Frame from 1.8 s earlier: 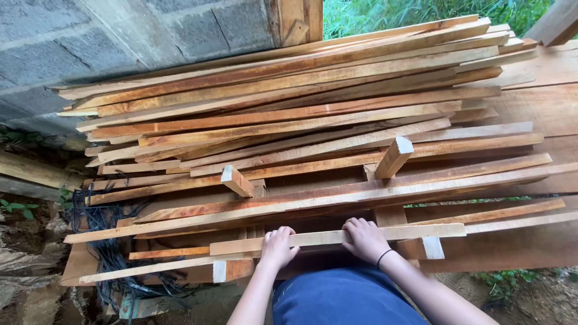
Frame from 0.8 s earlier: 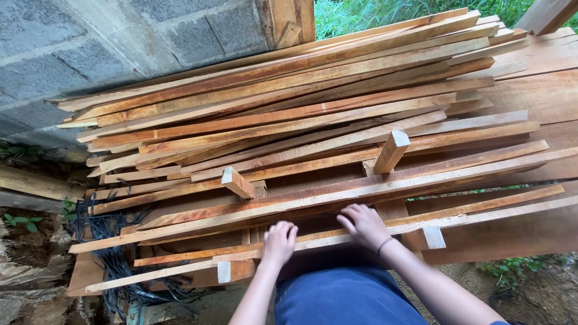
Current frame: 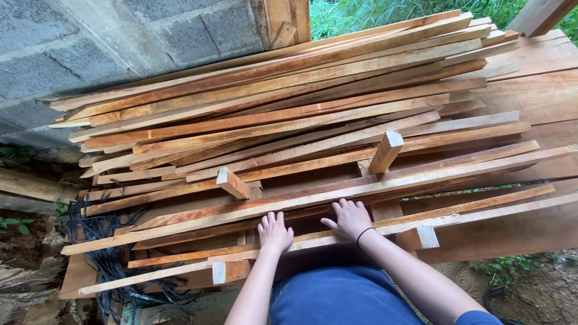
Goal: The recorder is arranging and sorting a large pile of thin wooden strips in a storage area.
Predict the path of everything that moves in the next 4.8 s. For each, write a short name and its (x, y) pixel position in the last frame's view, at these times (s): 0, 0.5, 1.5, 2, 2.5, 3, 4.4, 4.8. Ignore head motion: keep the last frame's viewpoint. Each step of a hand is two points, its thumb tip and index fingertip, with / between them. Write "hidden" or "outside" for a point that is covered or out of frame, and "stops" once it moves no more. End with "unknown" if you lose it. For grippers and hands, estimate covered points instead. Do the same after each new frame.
brown tapered wooden strip: (322, 210) (322, 225) (322, 222) (321, 219) (319, 220) (321, 228) (313, 228) (313, 228)
long cream wooden strip: (322, 198) (322, 198) (322, 198) (322, 198) (322, 198) (322, 198) (320, 211) (318, 212)
left hand: (290, 230)/(281, 217) (297, 230)/(283, 226) (297, 224)/(289, 226) (296, 233)/(266, 220) (294, 237)/(270, 223) (289, 230)/(280, 231) (287, 246)/(286, 242) (286, 247)/(287, 245)
right hand: (324, 219)/(335, 208) (328, 217)/(345, 216) (330, 216)/(341, 221) (335, 220)/(341, 210) (337, 222)/(338, 213) (324, 224)/(338, 224) (327, 213)/(331, 210) (323, 216)/(330, 206)

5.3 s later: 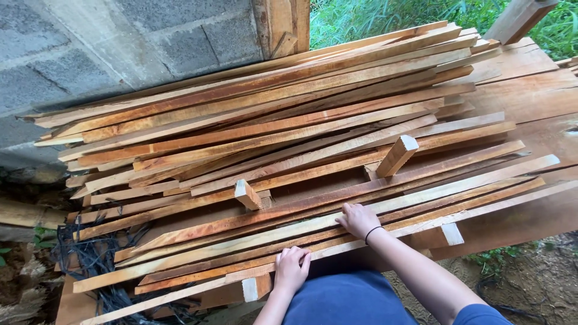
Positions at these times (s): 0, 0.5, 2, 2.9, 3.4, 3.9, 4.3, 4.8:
long cream wooden strip: (331, 220) (332, 223) (332, 235) (331, 239) stops
thin wooden strip with dark bark tip: (329, 209) (329, 209) (329, 209) (329, 209) (329, 209) (333, 208) (334, 217) (334, 221)
left hand: (309, 255)/(309, 254) (309, 255)/(309, 254) (305, 244)/(305, 237) (312, 261)/(301, 240) stops
right hand: (336, 218)/(348, 214) (340, 221)/(341, 214) (341, 237)/(337, 227) (331, 226)/(339, 213) (332, 230)/(346, 229) (329, 226)/(336, 207) (331, 224)/(337, 213) (325, 219)/(338, 214)

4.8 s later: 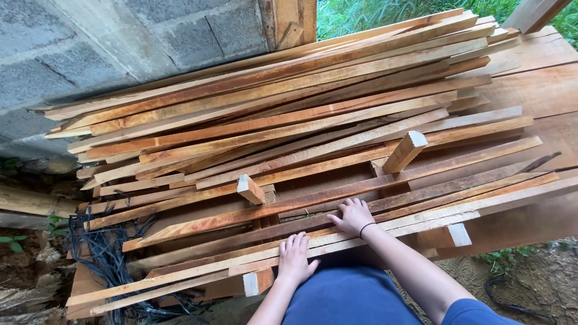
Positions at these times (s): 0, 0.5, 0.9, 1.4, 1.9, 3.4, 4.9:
dark reddish pointed wooden strip: (349, 190) (349, 190) (349, 190) (349, 190) (349, 190) (352, 192) (349, 227)
right hand: (329, 216)/(342, 211) (332, 218)/(339, 210) (331, 216)/(343, 214) (336, 221)/(336, 208) (331, 221)/(345, 218) (336, 202)/(340, 192) (342, 250)/(338, 216)

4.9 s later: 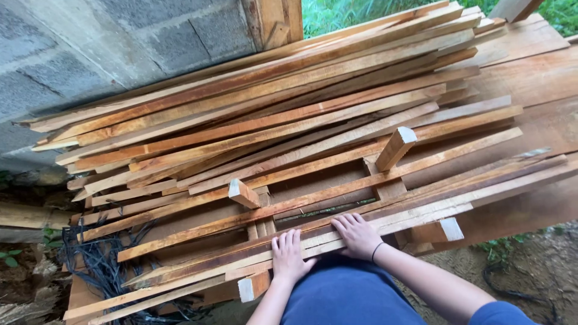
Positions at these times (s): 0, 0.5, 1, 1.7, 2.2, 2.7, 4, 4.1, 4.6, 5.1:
golden orange wooden strip: (327, 193) (333, 194) (329, 196) (328, 205) (327, 210) (330, 212) (327, 218) stops
left hand: (315, 260)/(296, 230) (314, 262)/(295, 230) (316, 262)/(295, 232) (317, 259)/(296, 231) (317, 258)/(298, 228) (317, 258)/(298, 228) (321, 249)/(290, 224) stops
right hand: (339, 251)/(334, 217) (319, 198)/(324, 189) (323, 203)/(325, 190) (322, 202)/(328, 203) (327, 207)/(332, 207) (325, 212)/(336, 209) (329, 219)/(329, 212) (329, 218)/(329, 211) (326, 224)/(331, 212) (325, 218)/(333, 220)

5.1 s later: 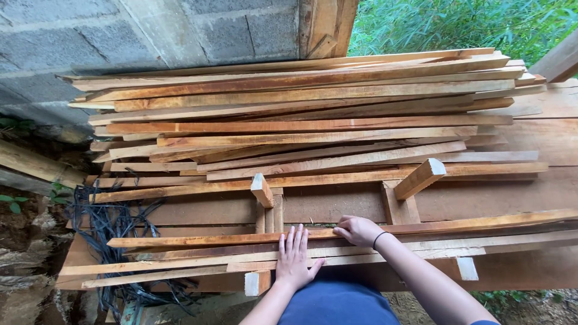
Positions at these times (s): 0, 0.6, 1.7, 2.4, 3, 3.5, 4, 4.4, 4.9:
short pale wooden strip: (354, 259) (354, 259) (350, 259) (334, 247) (336, 238) (344, 235) (343, 231) (339, 234) (348, 226)
long pale thin wooden strip: (341, 255) (341, 255) (338, 255) (327, 242) (329, 231) (336, 230) (334, 227) (331, 228) (341, 222)
long cream wooden strip: (336, 252) (336, 252) (333, 252) (321, 238) (324, 227) (331, 226) (329, 223) (326, 224) (337, 217)
dark reddish pointed wooden strip: (345, 243) (345, 243) (341, 241) (330, 228) (333, 216) (341, 217) (339, 213) (336, 214) (346, 207)
golden orange wooden strip: (338, 232) (334, 232) (331, 234) (323, 220) (327, 209) (333, 210) (332, 207) (329, 208) (340, 200)
left hand: (324, 260)/(303, 230) (321, 258)/(303, 230) (284, 275)/(291, 262) (276, 286)/(284, 272) (278, 284)/(288, 272) (278, 275)/(288, 264) (288, 245)/(297, 238) (287, 244)/(296, 236) (309, 210)/(295, 197)
right hand: (335, 230)/(342, 233) (336, 233)/(344, 218) (343, 235)/(355, 227) (346, 216)/(357, 221) (353, 221)/(343, 190) (381, 227)/(361, 197) (381, 217)/(357, 189) (371, 231)/(354, 191) (378, 228)/(370, 189)

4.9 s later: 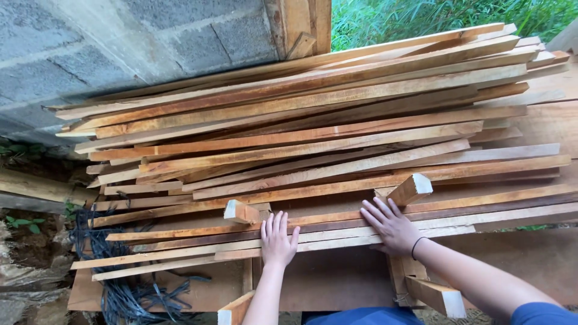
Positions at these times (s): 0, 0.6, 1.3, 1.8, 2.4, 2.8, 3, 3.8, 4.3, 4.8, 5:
short pale wooden strip: (343, 243) (338, 247) (338, 247) (342, 241) (338, 257) (334, 258) (334, 257) (339, 272) (337, 268) (339, 272) (337, 274)
left hand: (298, 228)/(283, 214) (292, 229)/(282, 218) (301, 231)/(286, 215) (302, 260)/(302, 241) (295, 268)/(294, 259) (294, 270)/(293, 259) (304, 263)/(293, 255) (299, 275)/(297, 268) (303, 276)/(298, 263) (303, 288)/(298, 272) (305, 289)/(298, 273)
right hand: (373, 248)/(362, 208) (367, 254)/(358, 209) (347, 262)/(353, 219) (350, 258)/(347, 236) (351, 266)/(351, 256) (346, 269)/(350, 259) (340, 264)/(353, 262) (342, 285)/(348, 271) (342, 279)/(349, 260) (346, 286)/(352, 270) (340, 288)/(350, 270)

